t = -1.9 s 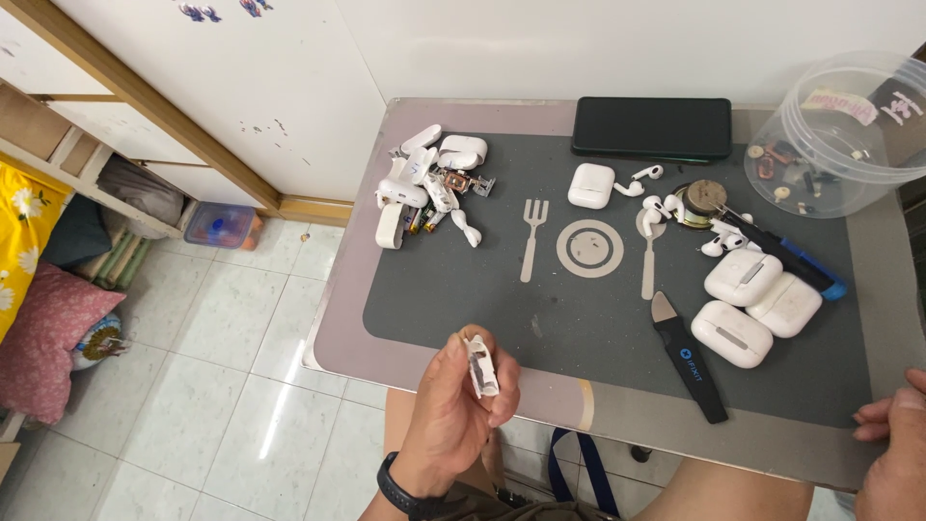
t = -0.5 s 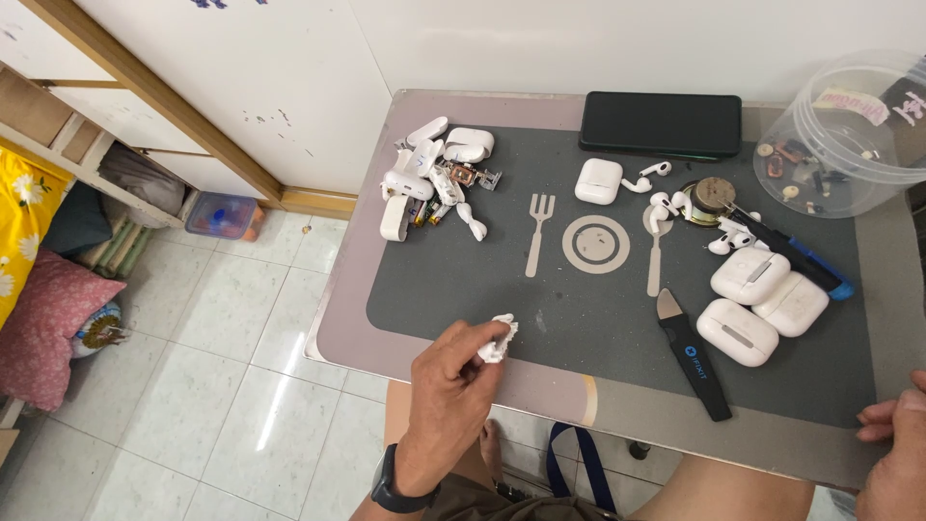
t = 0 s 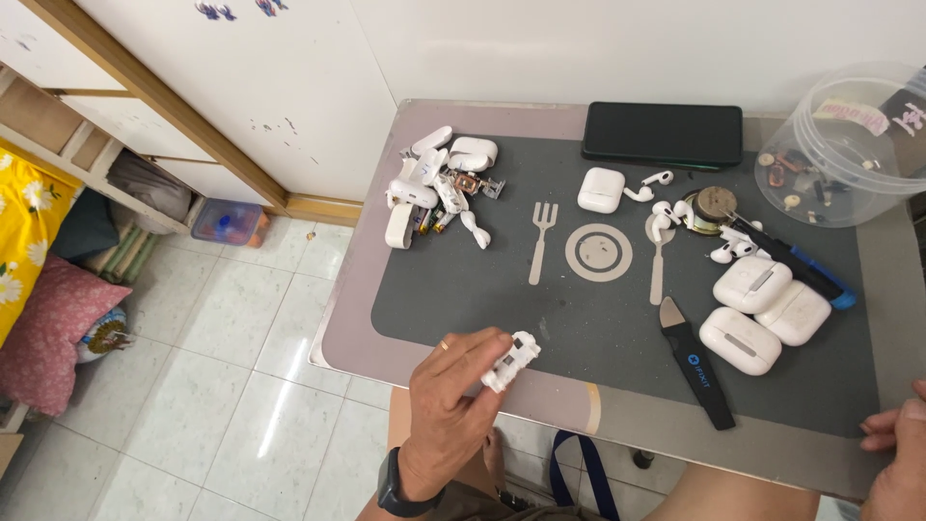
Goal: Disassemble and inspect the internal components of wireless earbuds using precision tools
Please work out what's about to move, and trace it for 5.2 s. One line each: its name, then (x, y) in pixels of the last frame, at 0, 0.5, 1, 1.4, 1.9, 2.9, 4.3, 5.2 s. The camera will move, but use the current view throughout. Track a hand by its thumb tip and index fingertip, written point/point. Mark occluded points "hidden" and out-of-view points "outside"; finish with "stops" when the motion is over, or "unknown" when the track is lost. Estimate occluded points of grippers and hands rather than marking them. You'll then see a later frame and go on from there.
white plastic inner frame: (511, 362) (429, 215) (432, 235) stops
white earbud case outer shell: (752, 284) (752, 284) (752, 284) (752, 284) (686, 361) (528, 355) (541, 353) (572, 378)
white earbud case lid: hidden hidden hidden hidden hidden (559, 360) (573, 341) (608, 364)
black iFixit pry tool: (696, 362) (696, 362) (696, 362) (696, 362) (696, 362) (696, 362) (599, 402) (609, 406)
black precision screwdriver: hidden outside outside outside (812, 458) (781, 425) (772, 421) (772, 421)
left hand: (509, 364)/(506, 333) (429, 214)/(416, 219) (658, 307)/(656, 271) (763, 306)/(738, 278) (692, 391)/(695, 377) (514, 332)/(537, 315) (532, 336)/(547, 310) (582, 374)/(583, 337)
right hand: (913, 402)/(914, 381) (905, 407)/(911, 386) outside/(921, 393) (924, 417)/(919, 394) (719, 419)/(742, 364) (763, 404)/(760, 387) (594, 419)/(603, 380) (601, 427)/(594, 439)

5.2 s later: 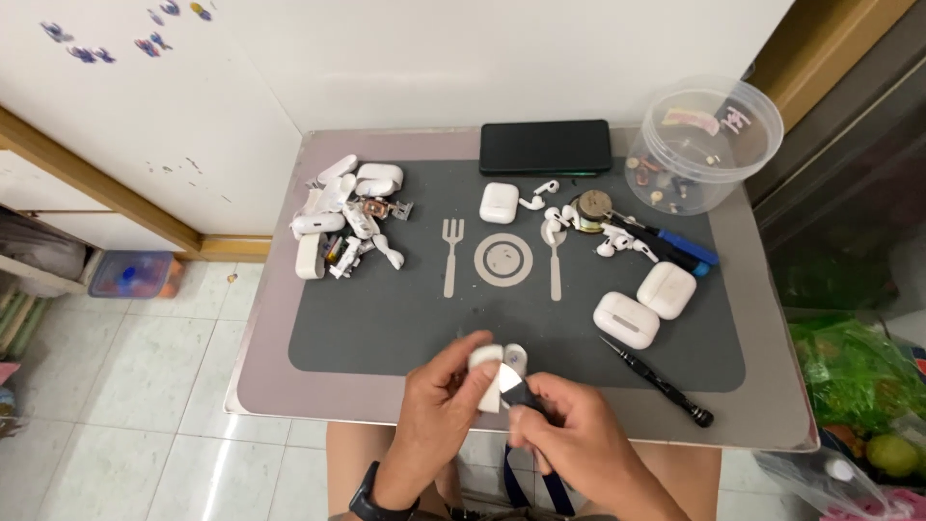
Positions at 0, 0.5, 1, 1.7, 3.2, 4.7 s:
white earbud case outer shell: (488, 376) (495, 357) (413, 357) (363, 263) (407, 217) (407, 217)
case insert with green circuit board: hidden hidden (483, 359) (483, 359) (506, 367) (429, 352)
white earbud case lid: (515, 357) (512, 344) (494, 354) (494, 354) (517, 353) (533, 332)
black iFixit pry tool: (524, 397) (525, 376) (535, 368) (577, 376) (551, 354) (524, 385)
left hand: (495, 371)/(495, 336) (504, 357)/(487, 327) (407, 320)/(442, 318) (373, 251)/(357, 228) (523, 394)/(503, 334) (398, 316)/(444, 314)
right hand: (517, 417)/(513, 429) (515, 376)/(537, 396) (531, 365)/(539, 381) (563, 359)/(547, 364) (526, 368)/(522, 349) (508, 394)/(510, 361)

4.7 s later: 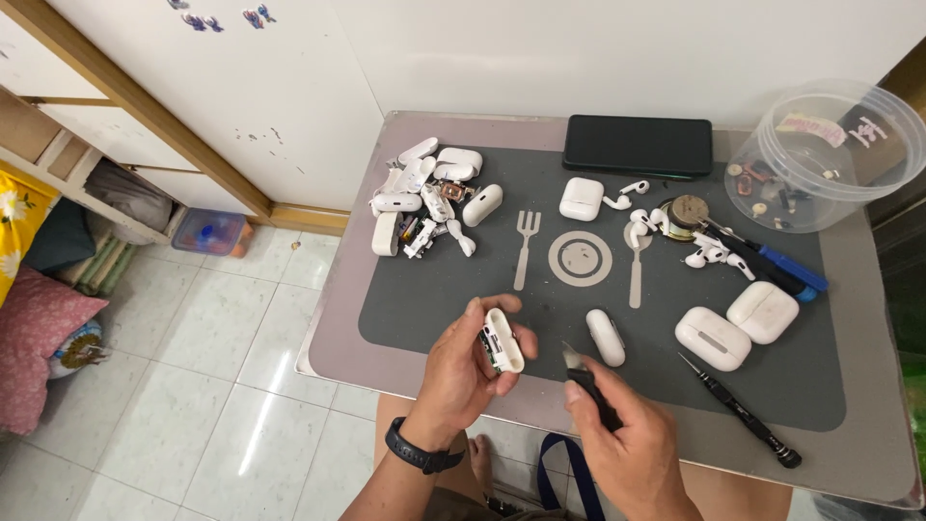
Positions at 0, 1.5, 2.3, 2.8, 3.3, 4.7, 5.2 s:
case insert with green circuit board: (501, 342) (557, 327) stops
white earbud case lid: (605, 336) (589, 364) (602, 375) (615, 362) hidden (607, 377) (597, 368)
black iFixit pry tool: (589, 388) (627, 407) (618, 401) (634, 412) (630, 404) (638, 452) (614, 446)
left hand: (473, 302)/(517, 305) (592, 333)/(612, 330) (606, 349)/(633, 359) (612, 331)/(625, 371) (639, 335)/(594, 369) (630, 326)/(612, 374) (616, 316)/(607, 364)
right hand: (573, 395)/(577, 362) (613, 402)/(629, 424) (612, 407)/(632, 429) (606, 393)/(622, 437) (615, 396)/(638, 430) (604, 390)/(602, 433) (598, 384)/(601, 427)

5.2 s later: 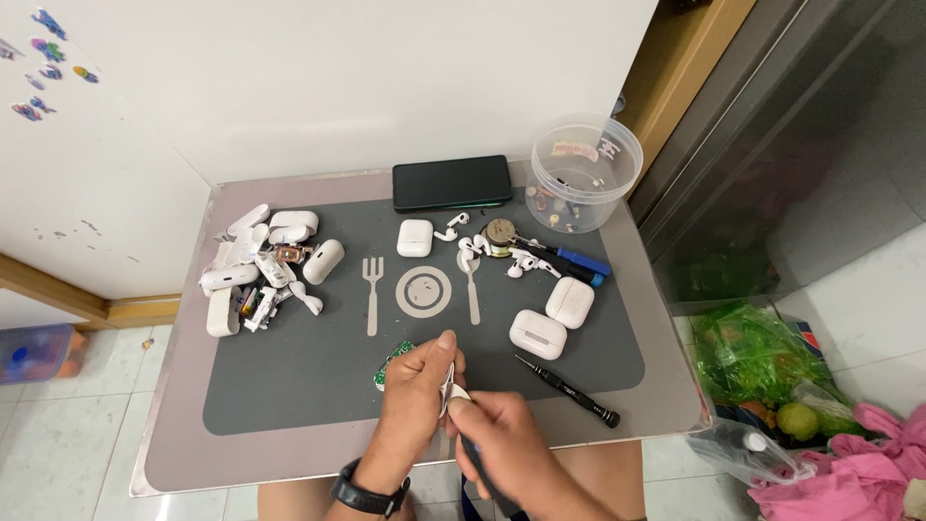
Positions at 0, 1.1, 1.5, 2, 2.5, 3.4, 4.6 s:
case insert with green circuit board: (392, 365) (392, 365) (392, 365) (392, 365) (392, 365) (392, 365) (398, 399)
white earbud case lid: (447, 388) (459, 366) (438, 369) (415, 383) (365, 322) (288, 230) (288, 230)
black iFixit pry tool: (479, 454) (497, 381) (494, 368) (528, 383) (538, 390) (541, 393) (421, 356)
black precision screwdriver: (567, 391) (567, 391) (567, 391) (567, 391) (567, 391) (567, 391) (658, 401)
left hand: (454, 335)/(457, 381) (448, 348)/(458, 317) (450, 361)/(444, 331) (452, 396)/(451, 368) (460, 388)/(456, 399) (345, 310)/(339, 299) (412, 410)/(408, 388)
right hand: (455, 401)/(466, 440) (471, 386)/(469, 381) (480, 376)/(501, 402) (513, 386)/(511, 365) (530, 387)/(526, 364) (527, 388)/(518, 360) (711, 443)/(688, 422)

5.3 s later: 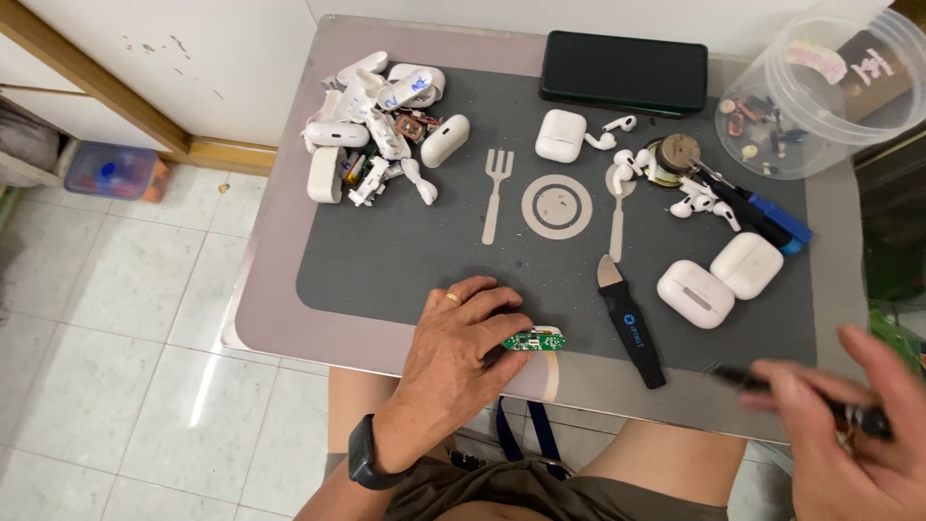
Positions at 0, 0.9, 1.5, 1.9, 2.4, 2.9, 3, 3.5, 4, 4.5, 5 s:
case insert with green circuit board: (532, 340) (525, 339) (526, 341) (527, 345) (525, 350) (522, 358) hidden hidden hidden (547, 346) (492, 363)
black precision screwdriver: (799, 398) (625, 370) (624, 371) (614, 389) hidden hidden hidden hidden hidden hidden hidden
left hand: (526, 347)/(528, 323) (523, 349)/(523, 327) (525, 350)/(525, 330) (527, 350)/(526, 329) (526, 350)/(529, 332) (529, 348)/(527, 334) (531, 345)/(522, 343) (525, 345)/(526, 343) (514, 346)/(525, 333) (543, 343)/(538, 323) (538, 349)/(536, 336)
right hand: (783, 384)/(840, 328) (632, 361)/(658, 317) (621, 350)/(650, 315) (568, 341)/(554, 313) (564, 346)/(540, 337) (551, 356)/(502, 320) (538, 346)/(514, 318) (577, 351)/(514, 322) (601, 352)/(521, 309) (581, 344)/(547, 278) (576, 355)/(537, 303)

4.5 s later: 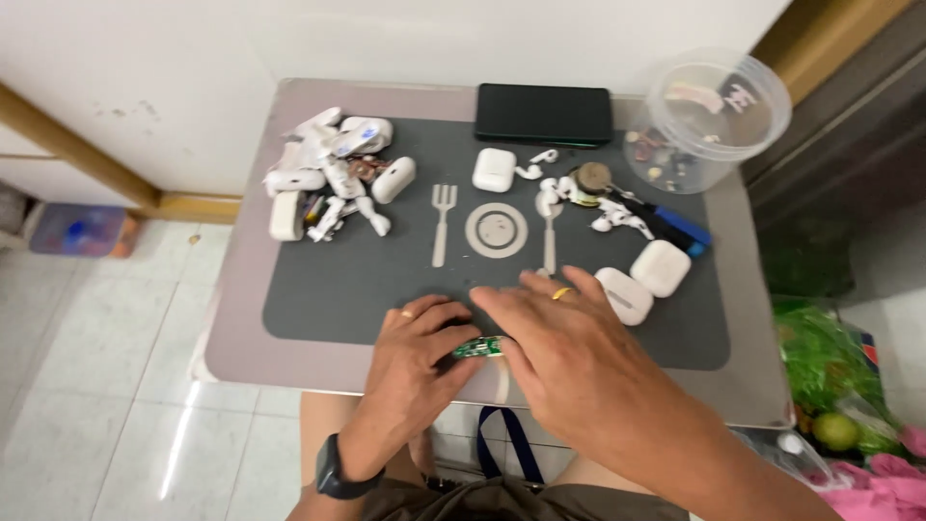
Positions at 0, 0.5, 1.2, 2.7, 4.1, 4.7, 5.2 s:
case insert with green circuit board: (479, 347) (450, 354) (486, 348) (481, 348) (484, 348) (475, 349) hidden
left hand: (489, 353)/(485, 335) (478, 354)/(478, 344) (471, 354)/(484, 332) (468, 353)/(493, 329) (466, 349)/(486, 333) (463, 349)/(485, 331) (470, 349)/(472, 355)
right hand: (512, 346)/(478, 291) (510, 357)/(474, 314) (496, 334)/(474, 291) (496, 347)/(450, 306) (499, 333)/(483, 305) (483, 342)/(472, 316) (486, 344)/(444, 309)

